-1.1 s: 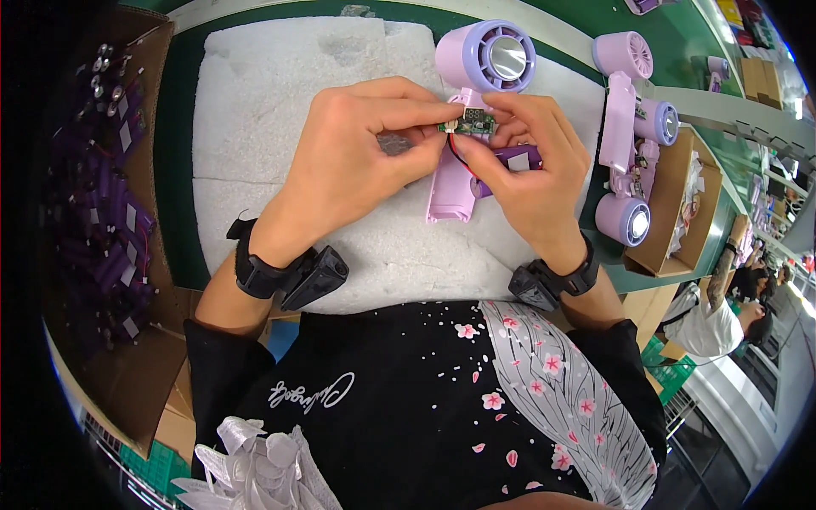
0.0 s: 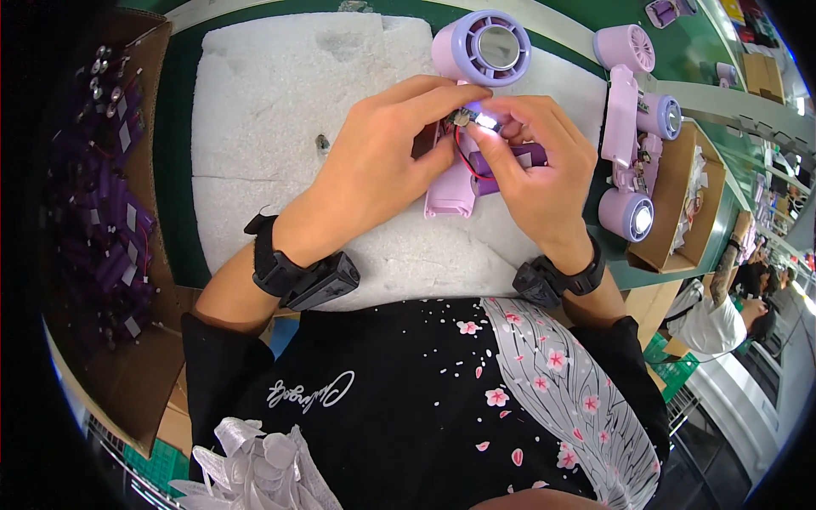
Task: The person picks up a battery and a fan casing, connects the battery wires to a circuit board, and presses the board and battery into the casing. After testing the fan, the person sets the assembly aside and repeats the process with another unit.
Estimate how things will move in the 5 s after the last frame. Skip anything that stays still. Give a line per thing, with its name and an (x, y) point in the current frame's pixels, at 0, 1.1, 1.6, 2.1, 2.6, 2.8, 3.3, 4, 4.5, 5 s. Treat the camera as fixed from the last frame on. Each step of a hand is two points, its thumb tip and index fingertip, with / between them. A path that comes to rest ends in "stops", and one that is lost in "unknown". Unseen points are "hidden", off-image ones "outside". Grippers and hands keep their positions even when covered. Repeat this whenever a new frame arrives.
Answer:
small green circuit board: (473, 120) (460, 127) (470, 116) (461, 129) (455, 127) (457, 125) (458, 117) (458, 121) (452, 117) (436, 101)
purple battery pack: (509, 166) (509, 166) (509, 166) (503, 176) (495, 171) (495, 172) (496, 166) (495, 168) (500, 165) (492, 150)
small white adhesive backing paper: (523, 159) (523, 159) (523, 159) (523, 159) (517, 175) (513, 178) (512, 175) (510, 174) (514, 169) (588, 10)
left hand: (439, 139)/(483, 89) (429, 153)/(465, 104) (445, 120)/(468, 104) (434, 140)/(471, 120) (431, 143)/(464, 119) (434, 141)/(464, 118) (436, 135)/(465, 114) (438, 137)/(469, 115) (427, 135)/(460, 114) (409, 123)/(443, 100)
right hand: (478, 136)/(488, 114) (473, 139)/(475, 121) (479, 128)/(492, 111) (510, 192)/(520, 174) (505, 190)/(510, 184) (508, 187)/(513, 180) (507, 187)/(511, 177) (511, 181)/(515, 173) (515, 181)/(518, 172) (580, 108)/(587, 97)

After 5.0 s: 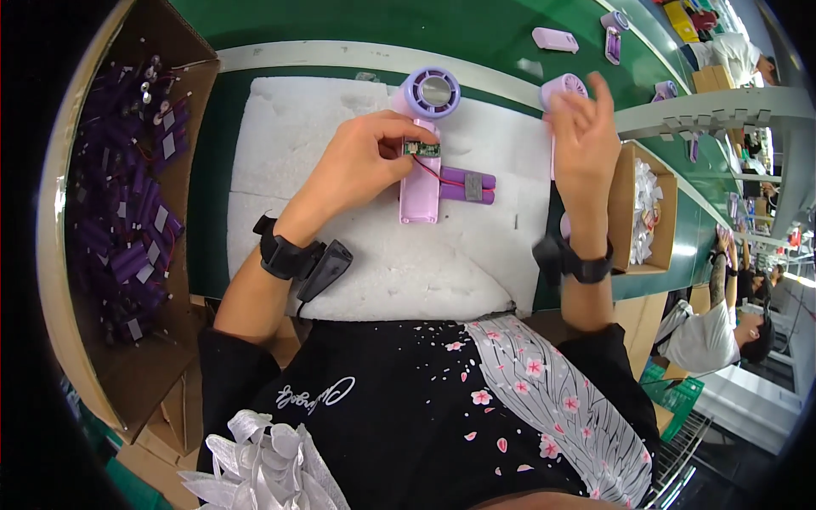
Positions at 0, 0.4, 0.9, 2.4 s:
purple battery pack: (467, 186) (476, 196) (479, 206) (435, 193)
small white adhesive backing paper: (529, 66) (516, 32) stops
left hand: (402, 167)/(427, 149) (407, 162)/(434, 139) (418, 173)/(439, 143) (417, 172)/(442, 143)
right hand: (533, 145)/(537, 136) (470, 207)/(462, 173) (491, 255)/(459, 166) (440, 227)/(455, 190)

